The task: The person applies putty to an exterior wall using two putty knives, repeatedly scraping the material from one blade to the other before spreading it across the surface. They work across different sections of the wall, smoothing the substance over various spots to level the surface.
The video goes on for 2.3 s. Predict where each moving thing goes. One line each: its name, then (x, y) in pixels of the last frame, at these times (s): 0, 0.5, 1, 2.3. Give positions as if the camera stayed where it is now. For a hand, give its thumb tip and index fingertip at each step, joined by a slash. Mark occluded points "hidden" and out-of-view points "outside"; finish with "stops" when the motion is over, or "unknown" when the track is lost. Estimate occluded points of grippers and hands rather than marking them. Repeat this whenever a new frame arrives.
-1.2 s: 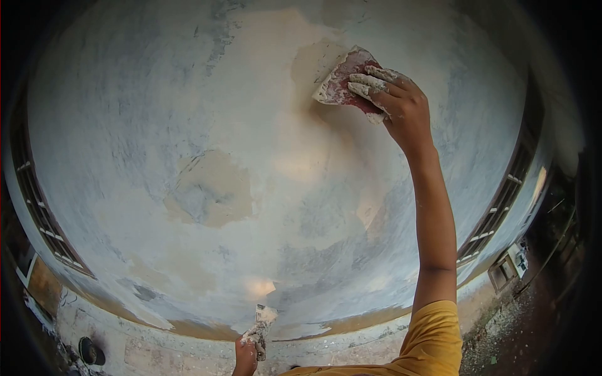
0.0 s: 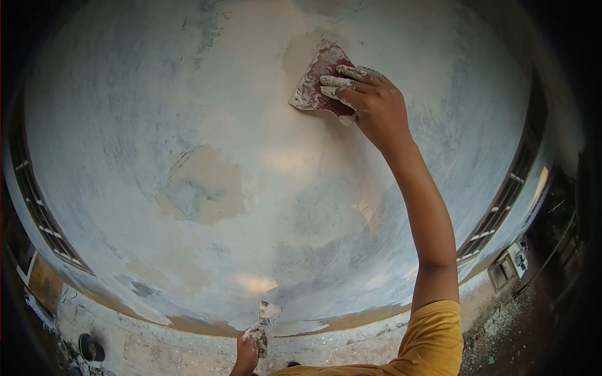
wide red putty scraper: (323, 83) (322, 93) (333, 64) (365, 65)
right hand: (348, 104)/(343, 94) (350, 116)/(342, 110) (349, 96)/(338, 85) (390, 81)/(379, 71)

